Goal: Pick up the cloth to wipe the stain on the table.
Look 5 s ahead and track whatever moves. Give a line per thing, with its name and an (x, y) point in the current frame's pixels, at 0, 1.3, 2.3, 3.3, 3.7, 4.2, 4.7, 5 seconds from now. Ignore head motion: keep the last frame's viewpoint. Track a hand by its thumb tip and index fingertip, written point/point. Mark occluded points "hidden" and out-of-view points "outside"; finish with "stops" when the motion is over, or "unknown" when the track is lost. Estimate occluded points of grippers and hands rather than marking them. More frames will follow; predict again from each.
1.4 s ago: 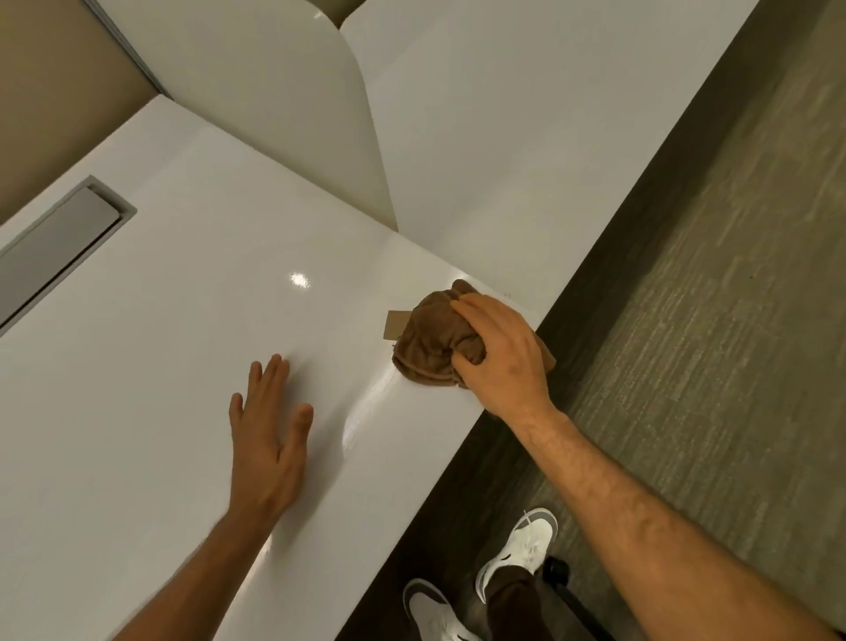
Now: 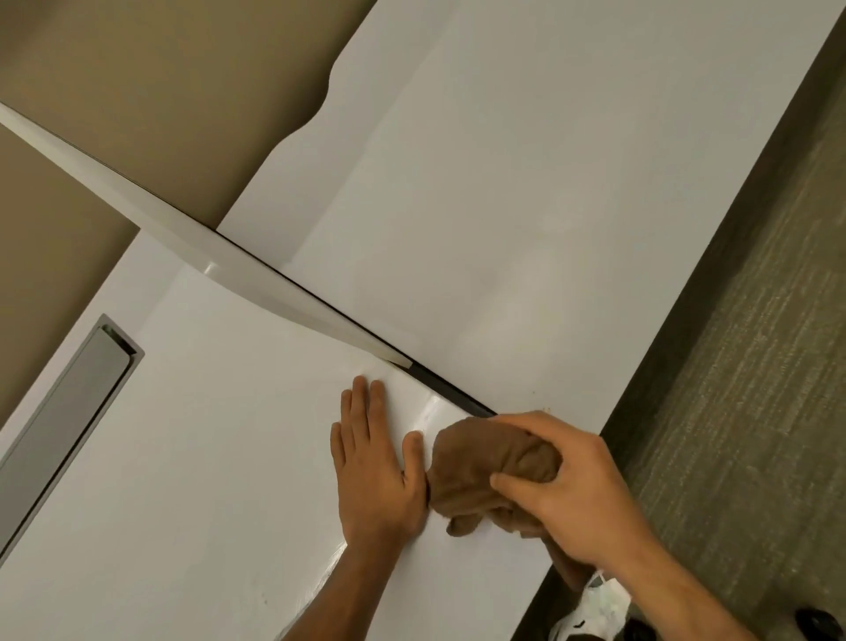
brown cloth: (486, 469) (450, 377) (520, 421) (540, 440) (465, 391) (535, 432) (448, 387) (489, 410)
right hand: (488, 481)/(485, 427) (446, 391)/(414, 363) (505, 432)/(474, 407) (512, 429)/(490, 409) (447, 384)/(433, 359) (506, 425)/(481, 410) (422, 383)/(402, 363) (450, 399)/(432, 382)

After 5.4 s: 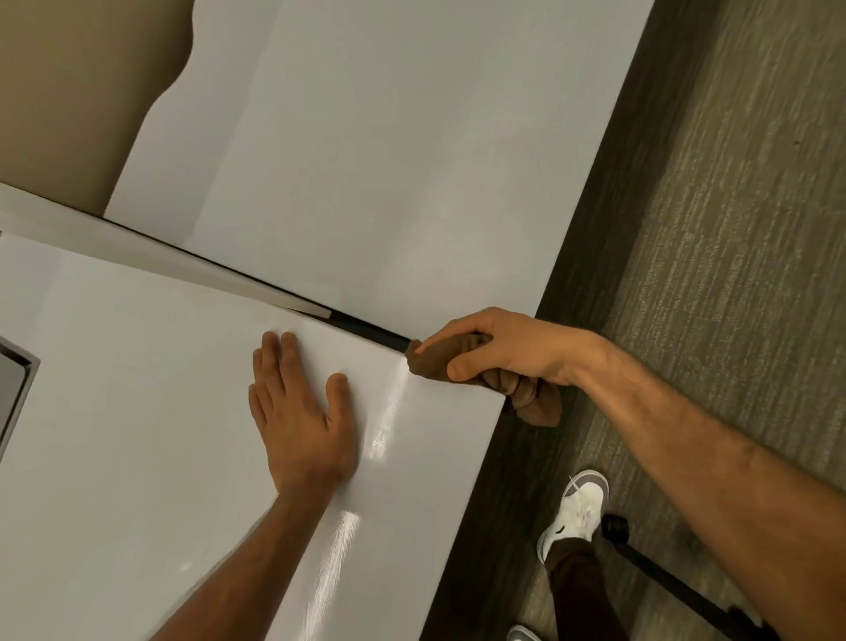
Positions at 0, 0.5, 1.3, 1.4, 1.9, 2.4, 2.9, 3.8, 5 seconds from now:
brown cloth: (476, 369) (550, 419) (512, 453) (521, 479) (496, 497) (478, 555) (498, 500) (478, 560) outside
left hand: (329, 377)/(282, 337) (329, 377)/(282, 338) (376, 452)/(348, 377) (399, 525)/(379, 430) (394, 527)/(386, 445) (394, 524)/(385, 445) (391, 514)/(382, 441) (394, 517)/(382, 441) (392, 508)/(379, 439)
right hand: (447, 370)/(423, 351) (520, 384)/(498, 362) (506, 409)/(514, 378) (522, 424)/(527, 400) (504, 449)/(516, 423) (476, 520)/(485, 481) (510, 465)/(511, 427) (488, 531)/(492, 492) (427, 640)/(448, 602)

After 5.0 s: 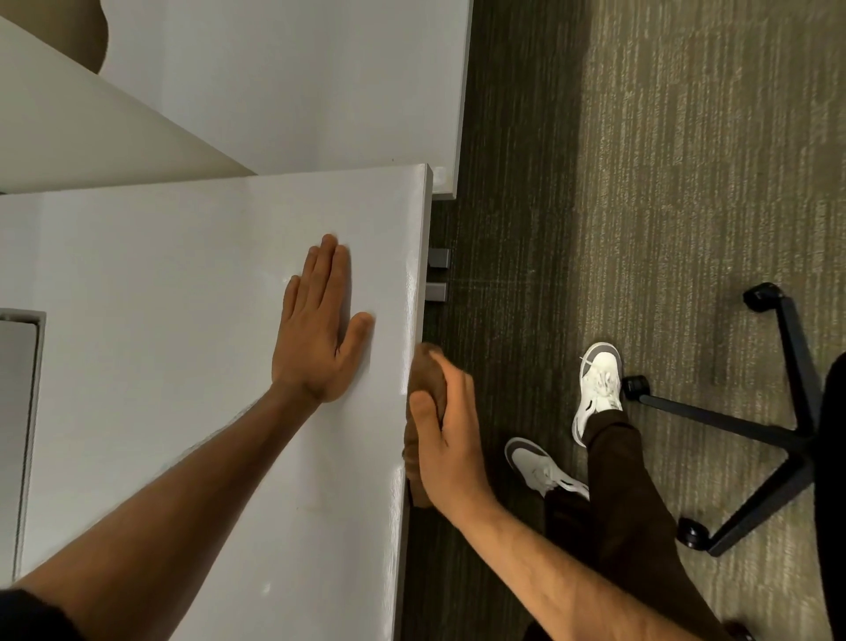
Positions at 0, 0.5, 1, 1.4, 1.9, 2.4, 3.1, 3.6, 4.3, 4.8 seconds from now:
brown cloth: (423, 410) (415, 505) (430, 279) (441, 173) (387, 168) (294, 173) (441, 163) (334, 208) (245, 237) (249, 493)
left hand: (363, 305)/(336, 248) (363, 304)/(335, 248) (365, 305)/(335, 248) (368, 305)/(338, 246) (365, 300)/(319, 247) (365, 306)/(323, 254) (366, 304)/(328, 257) (311, 323)/(269, 291) (225, 520)/(167, 514) (200, 541)/(172, 516)
right hand: (418, 391)/(426, 353) (392, 512)/(419, 453) (413, 272)/(435, 233) (431, 137)/(449, 99) (332, 159)/(334, 144) (244, 163)/(257, 162) (416, 163)/(414, 146) (298, 197)/(302, 145) (234, 286)/(220, 213) (283, 511)/(236, 510)

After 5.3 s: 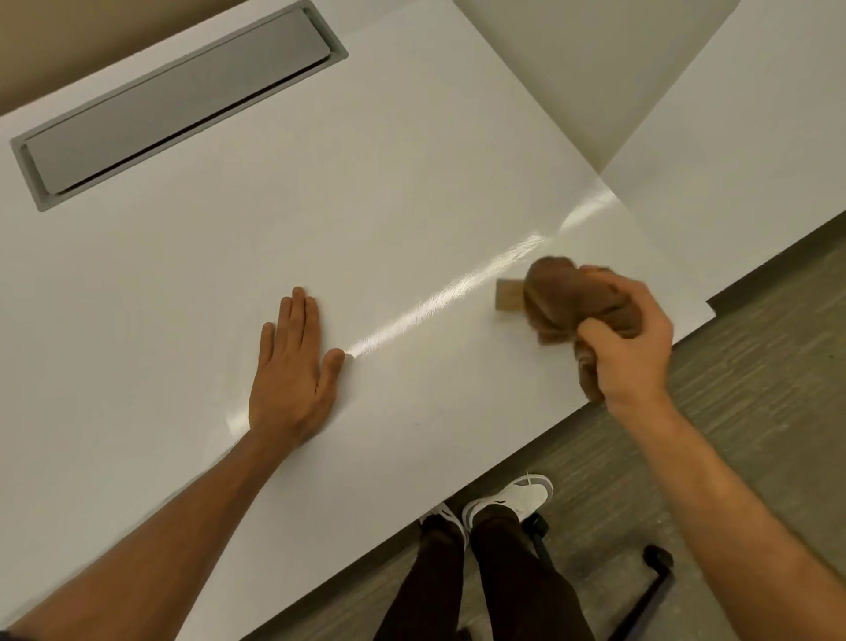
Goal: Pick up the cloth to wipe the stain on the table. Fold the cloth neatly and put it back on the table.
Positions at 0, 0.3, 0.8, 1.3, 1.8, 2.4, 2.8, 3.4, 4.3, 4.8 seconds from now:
brown cloth: (575, 309) (523, 277) (426, 426) (484, 422) (567, 460) (511, 435) (443, 403) (334, 392) (259, 307) (76, 319)
left hand: (332, 346)/(306, 300) (334, 347)/(306, 300) (337, 371)/(307, 325) (377, 423)/(364, 360) (431, 473)/(457, 443) (408, 518)/(385, 494) (362, 408)/(277, 276) (106, 472)/(129, 441) outside/(4, 276) outside/(128, 215)
right hand: (582, 328)/(583, 275) (523, 315)/(520, 261) (449, 447)/(418, 402) (537, 454)/(477, 326) (642, 417)/(602, 329) (594, 345)/(471, 126) unknown

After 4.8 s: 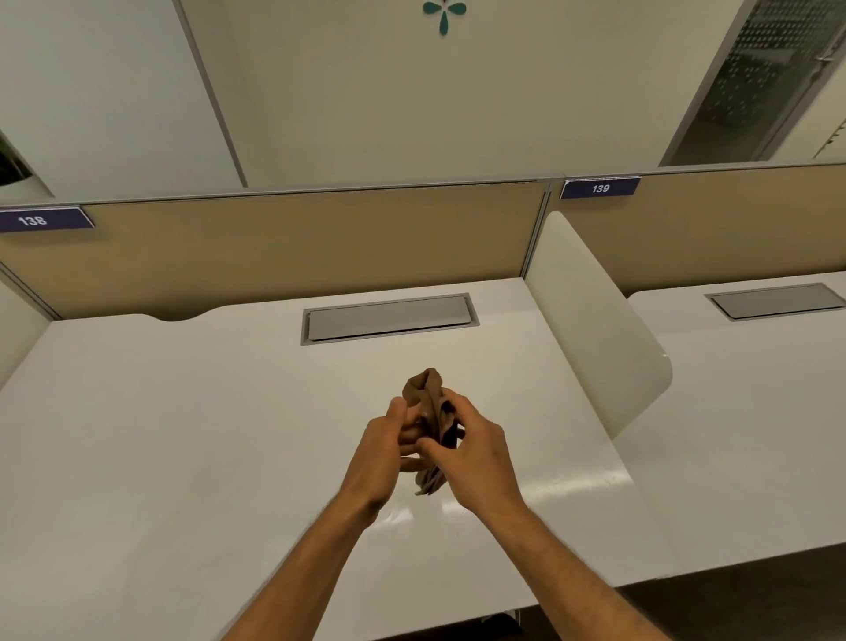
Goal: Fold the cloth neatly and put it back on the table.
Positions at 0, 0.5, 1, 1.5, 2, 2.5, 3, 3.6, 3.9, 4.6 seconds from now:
brown cloth: (430, 423) (451, 459) (470, 460) (481, 393) (479, 451) (468, 455) (482, 421) (546, 356) (539, 347) (536, 356)
left hand: (400, 396)/(443, 405) (425, 450)/(429, 443) (432, 455)/(422, 452) (457, 414)/(458, 388) (457, 481)/(463, 459) (456, 468)/(434, 463) (481, 412)/(473, 411) (453, 390)/(433, 370) stops
right hand: (418, 434)/(425, 398) (455, 429)/(446, 411) (496, 441)/(482, 417) (515, 406)/(504, 392) (513, 474)/(500, 462) (478, 475)/(468, 433) (489, 450)/(482, 406) (548, 357)/(560, 334) (533, 359)/(545, 337) (515, 350)/(535, 340)

